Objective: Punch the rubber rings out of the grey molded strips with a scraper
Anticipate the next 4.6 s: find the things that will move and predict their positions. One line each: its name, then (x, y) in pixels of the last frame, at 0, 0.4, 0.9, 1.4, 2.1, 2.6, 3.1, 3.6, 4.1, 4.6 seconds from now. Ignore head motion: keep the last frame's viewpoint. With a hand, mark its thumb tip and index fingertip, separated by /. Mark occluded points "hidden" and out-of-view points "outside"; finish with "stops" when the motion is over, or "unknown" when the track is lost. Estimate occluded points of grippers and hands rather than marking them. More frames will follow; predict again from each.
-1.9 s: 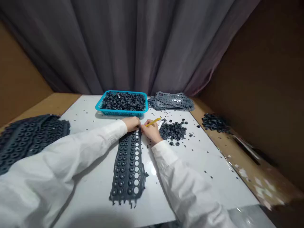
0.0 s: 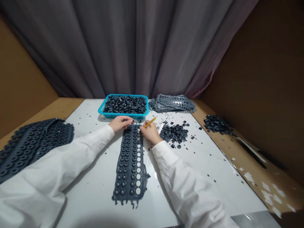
yellow scraper: (150, 123) (160, 124) (150, 129) (166, 119) (221, 114) (148, 127) (152, 125) (152, 127) stops
left hand: (134, 121)/(134, 121) (132, 120)/(135, 124) (131, 118)/(134, 125) (125, 102)/(129, 100) (127, 118)/(128, 112) (132, 129)/(134, 127) (135, 127)/(138, 126) (136, 127)/(139, 127) (136, 126)/(138, 128) (136, 126)/(137, 124)
right hand: (142, 127)/(144, 127) (145, 111)/(147, 114) (135, 125)/(146, 120) (158, 118)/(166, 114) (218, 108)/(222, 111) (141, 124)/(138, 124) (146, 122)/(144, 122) (143, 127)/(143, 129) (143, 126)/(143, 129) (143, 126)/(141, 127)

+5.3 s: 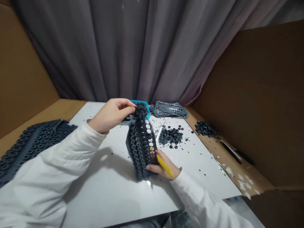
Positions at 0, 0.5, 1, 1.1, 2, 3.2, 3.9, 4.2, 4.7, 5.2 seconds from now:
yellow scraper: (164, 165) (144, 114) (154, 148) (158, 169) (158, 184) (158, 183) (159, 177) (158, 178) (160, 175) (158, 172)
grey molded rubber strip: (142, 144) (135, 157) (126, 159) stops
left hand: (133, 106)/(134, 109) (124, 194)/(125, 197) (112, 204)/(110, 205) (121, 196)/(123, 193) (134, 187)/(131, 190) (132, 179)/(135, 182) (132, 175)/(136, 174) (134, 177)/(135, 177) (128, 154)/(128, 157) (135, 172)/(138, 169)
right hand: (148, 168)/(152, 157) (138, 123)/(141, 115) (145, 142)/(136, 140) (147, 161)/(140, 161) (145, 184)/(141, 192) (145, 179)/(141, 186) (145, 174)/(141, 178) (144, 175)/(141, 181) (145, 171)/(142, 175) (145, 169)/(141, 173)

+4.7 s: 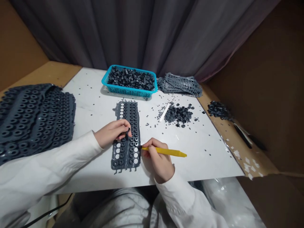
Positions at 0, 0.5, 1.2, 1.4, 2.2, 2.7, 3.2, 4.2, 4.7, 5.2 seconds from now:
yellow scraper: (164, 151) (162, 148) (166, 144) (160, 137) (159, 140) (161, 135) (158, 138) (161, 138) stops
handful of black rubber rings: (127, 130) (127, 129) (126, 127) (128, 131) (124, 115) hidden hidden hidden hidden hidden
left hand: (130, 128)/(130, 130) (137, 145)/(140, 143) (129, 122)/(131, 123) (132, 125)/(135, 126) (136, 118)/(134, 120) (137, 137)/(139, 136) (138, 133)/(138, 136) (138, 136)/(137, 138) stops
right hand: (148, 145)/(144, 149) (148, 144)/(143, 147) (150, 140)/(146, 143) (147, 136)/(144, 140) (146, 138)/(143, 143) (148, 134)/(144, 137) (147, 135)/(143, 141) stops

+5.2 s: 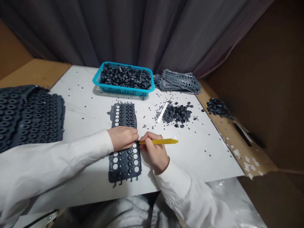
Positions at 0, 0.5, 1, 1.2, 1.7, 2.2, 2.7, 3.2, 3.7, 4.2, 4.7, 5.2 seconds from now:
yellow scraper: (159, 142) (158, 142) (166, 142) (164, 142) (160, 138) (157, 131) (156, 134) (160, 130) (157, 131) (158, 128) (156, 123) (156, 124)
handful of black rubber rings: hidden (122, 114) (127, 68) hidden hidden hidden hidden hidden hidden hidden hidden hidden
left hand: (133, 141)/(134, 141) (131, 117)/(131, 118) (131, 69)/(132, 68) (134, 70)/(135, 68) (126, 68)/(130, 65) (133, 137)/(134, 136) (135, 135)/(134, 137) (124, 112)/(125, 110) (135, 134)/(138, 132) (128, 110)/(128, 112) (134, 130)/(137, 128) (131, 111)/(130, 111)
right hand: (145, 139)/(141, 144) (145, 139)/(141, 146) (151, 136)/(146, 140) (150, 135)/(146, 139) (147, 133)/(143, 137) (145, 131)/(142, 136) (144, 132)/(142, 139) (147, 130)/(143, 134) (145, 129)/(142, 134) (146, 128)/(143, 133) (144, 123)/(141, 128) (145, 124)/(142, 129)

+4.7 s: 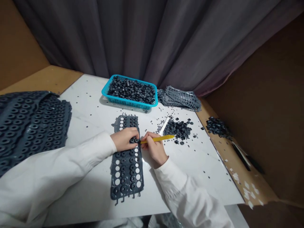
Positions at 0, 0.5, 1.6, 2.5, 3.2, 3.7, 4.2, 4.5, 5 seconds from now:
yellow scraper: (158, 139) (158, 139) (156, 138) (157, 134) (156, 136) (155, 135) (160, 137) (167, 135) (171, 136)
handful of black rubber rings: (125, 122) (126, 122) hidden (131, 129) hidden hidden (132, 124) (134, 122) (138, 119)
left hand: (136, 143)/(138, 141) (135, 124)/(134, 124) (137, 136)/(138, 139) (137, 123)/(141, 123) (140, 130)/(140, 133) (140, 129)/(140, 131) (140, 125)/(140, 127) (143, 139)/(143, 138) (146, 120)/(144, 121)
right hand: (146, 137)/(143, 142) (146, 138)/(143, 143) (146, 135)/(143, 141) (147, 131)/(143, 136) (147, 132)/(144, 138) (147, 132)/(144, 138) (150, 132)/(145, 135) (157, 130)/(153, 132) (160, 129)/(155, 131)

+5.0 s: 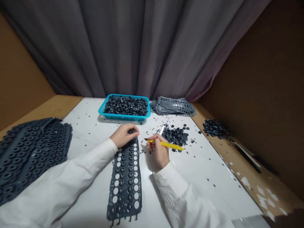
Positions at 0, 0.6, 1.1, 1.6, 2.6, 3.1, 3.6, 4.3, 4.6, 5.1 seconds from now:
yellow scraper: (165, 144) (163, 143) (162, 143) (162, 143) (163, 144) hidden hidden (152, 138) stops
handful of black rubber rings: (132, 131) (136, 97) hidden hidden hidden hidden hidden hidden hidden hidden
left hand: (139, 132)/(138, 133) (140, 99)/(139, 99) (136, 96)/(135, 96) (139, 99)/(137, 98) (138, 111)/(138, 109) (128, 114)/(129, 113) (135, 143)/(137, 140) (136, 142)/(138, 141) (136, 141)/(135, 142) (136, 138)/(136, 140)

